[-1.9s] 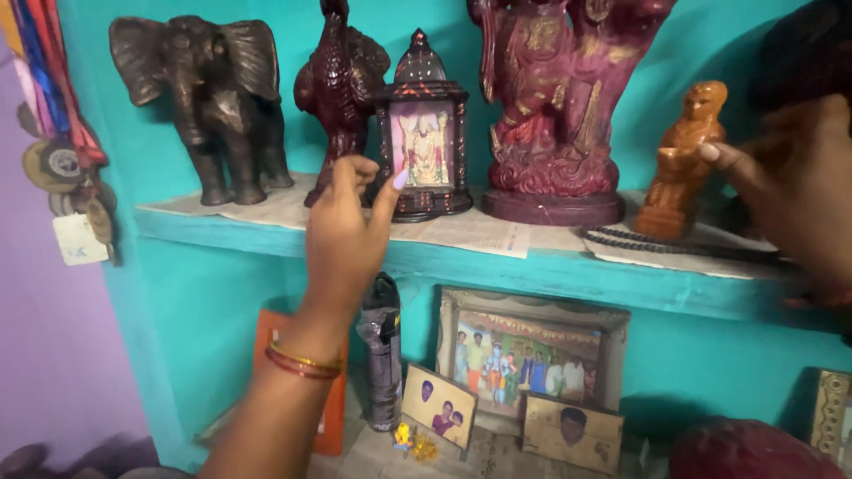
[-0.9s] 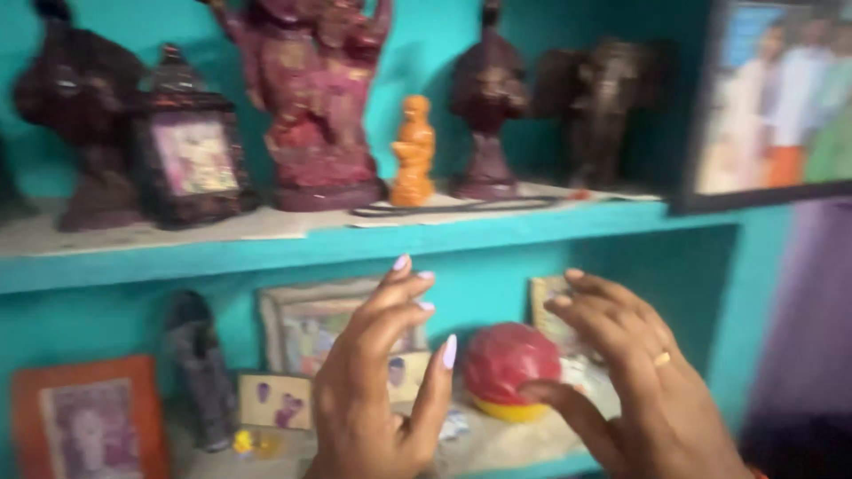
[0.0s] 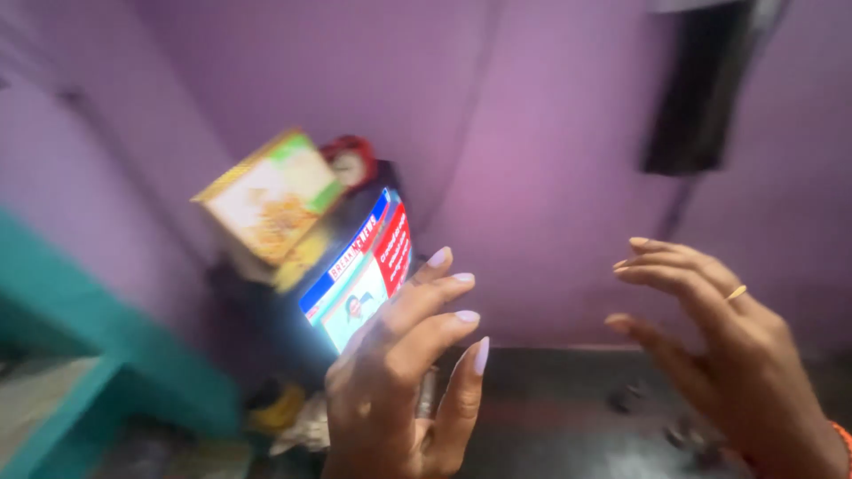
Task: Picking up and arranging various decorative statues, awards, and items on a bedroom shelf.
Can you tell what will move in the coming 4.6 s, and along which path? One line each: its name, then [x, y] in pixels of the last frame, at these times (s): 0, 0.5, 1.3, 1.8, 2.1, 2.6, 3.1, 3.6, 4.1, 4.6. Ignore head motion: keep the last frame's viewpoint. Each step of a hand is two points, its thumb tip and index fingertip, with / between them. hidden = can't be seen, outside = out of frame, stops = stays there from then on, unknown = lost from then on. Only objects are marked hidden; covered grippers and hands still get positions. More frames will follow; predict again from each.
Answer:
dark metal idol on a white shell: hidden [697, 399] [697, 399] [697, 399] [697, 399] [697, 399] [697, 399] [697, 399] [675, 381] [681, 379]
yellow and maroon trophy: hidden [720, 415] [720, 415] [720, 415] [720, 415] [720, 415] [720, 415] [693, 409] [689, 411] [695, 414]
left hand: [485, 342]/[462, 317] [668, 247]/[670, 218] [788, 213]/[794, 198] [780, 277]/[781, 268] [741, 318]/[744, 314] [688, 376]/[695, 372] [648, 422]/[647, 398] [642, 430]/[634, 398] [650, 432]/[646, 409] [659, 430]/[653, 410]
right hand: [613, 331]/[626, 276] [792, 315]/[803, 294] [837, 274]/[839, 266] [832, 324]/[831, 322] [794, 359]/[794, 357] [740, 391]/[740, 388] [735, 460]/[745, 441] [694, 451]/[698, 426] [684, 447]/[682, 423] [683, 445]/[684, 434]

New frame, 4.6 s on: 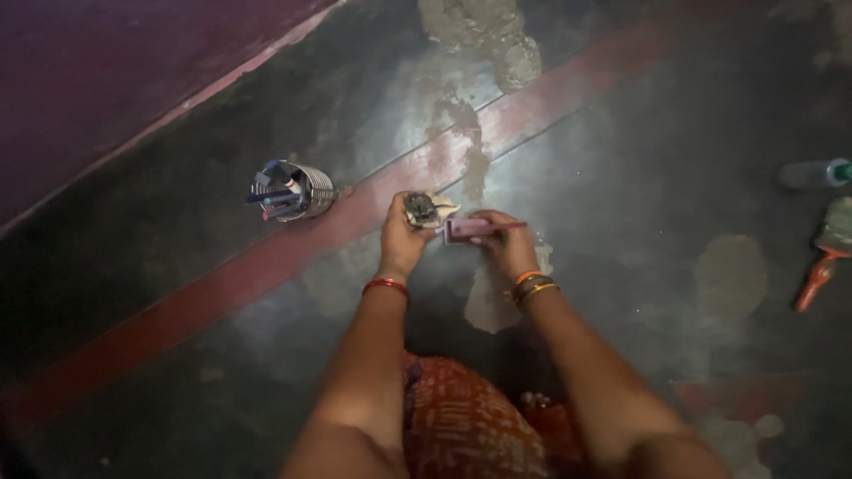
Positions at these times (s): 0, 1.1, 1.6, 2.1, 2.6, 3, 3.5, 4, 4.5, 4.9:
left hand: [438, 227]/[420, 196] [517, 345]/[482, 242] unknown
right hand: [477, 236]/[474, 217] [564, 303]/[575, 274] outside/[687, 427] unknown

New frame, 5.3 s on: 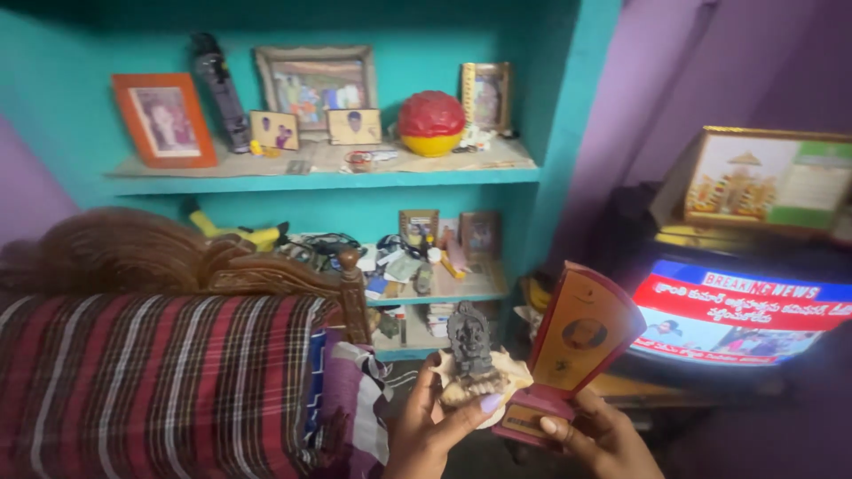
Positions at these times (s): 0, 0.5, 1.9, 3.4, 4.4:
dark metal idol on a white shell: [474, 359] [438, 272] [350, 206] [300, 194] [308, 198]
yellow and maroon trophy: [576, 349] [514, 271] [425, 216] [398, 204] [412, 212]
left hand: [489, 401]/[475, 351] [450, 292]/[437, 262] [354, 221]/[349, 206] [304, 206]/[293, 197] [306, 209]/[295, 195]
right hand: [552, 425]/[545, 384] [498, 325]/[491, 299] [406, 250]/[406, 237] [385, 233]/[384, 223] [398, 239]/[402, 225]

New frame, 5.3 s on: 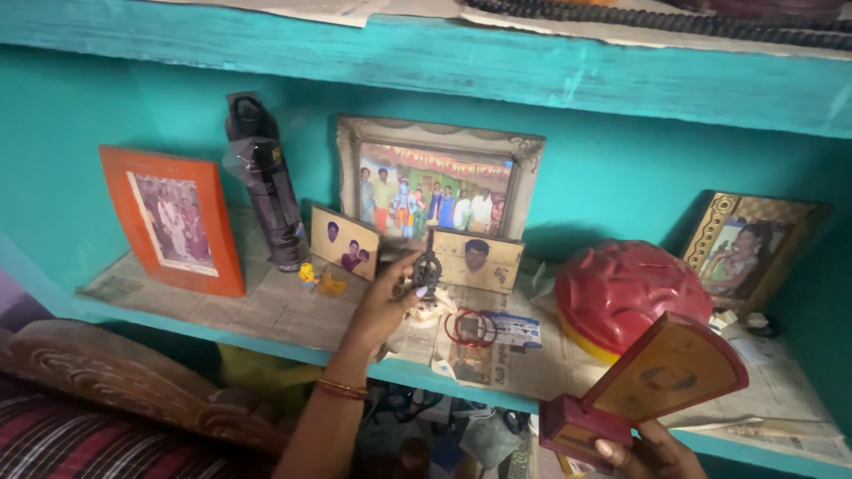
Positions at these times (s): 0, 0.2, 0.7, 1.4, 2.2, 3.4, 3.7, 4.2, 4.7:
dark metal idol on a white shell: [427, 286] [425, 285] [417, 298] [425, 298] [429, 286] [495, 392] stops
yellow and maroon trophy: [650, 387] [646, 385] [628, 388] [641, 392] [669, 388] [686, 271] [687, 225] outside outside
left hand: [425, 294]/[422, 255] [423, 293]/[418, 259] [414, 304]/[406, 276] [425, 303]/[415, 269] [419, 288]/[397, 244] [667, 424]/[675, 353] [668, 382]/[678, 311] [782, 422]/[793, 326] outside
right hand: [602, 444]/[610, 401] [602, 443]/[609, 402] [589, 445]/[595, 397] [599, 448]/[599, 402] [619, 447]/[621, 402] [693, 444]/[770, 394] [702, 452]/[732, 416] [805, 433]/[847, 366] outside

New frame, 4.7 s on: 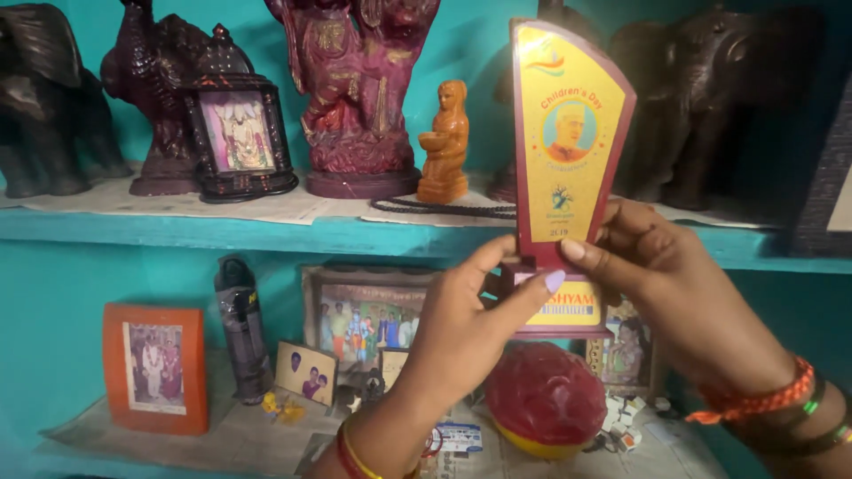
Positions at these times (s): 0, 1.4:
yellow and maroon trophy: [566, 180] [551, 129]
left hand: [555, 281]/[555, 254] [540, 223]/[532, 184]
right hand: [570, 254]/[559, 230] [560, 290]/[563, 208]

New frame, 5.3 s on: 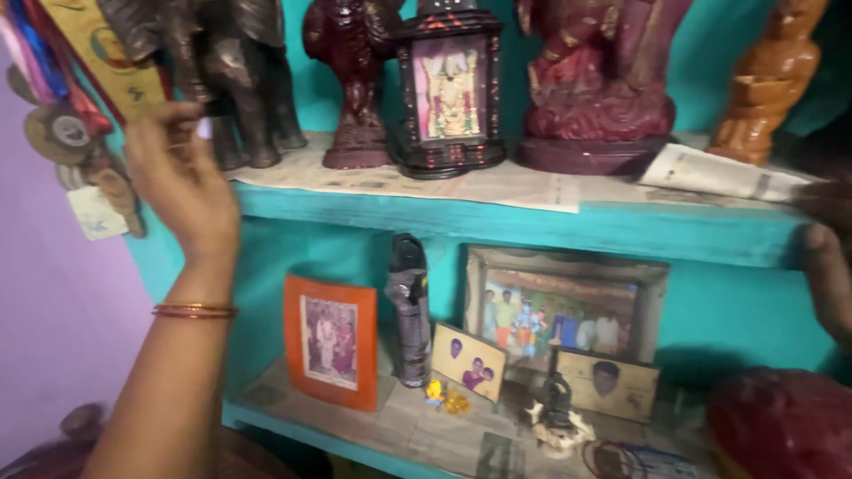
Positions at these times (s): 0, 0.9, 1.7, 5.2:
newspaper liner sheet: [726, 177] [731, 186] [732, 142] hidden
left hand: [197, 136]/[176, 115] [674, 203]/[676, 193] [641, 170]/[636, 165] unknown
right hand: [806, 239]/[799, 220] [803, 239]/[807, 193] [796, 428]/[803, 404] outside

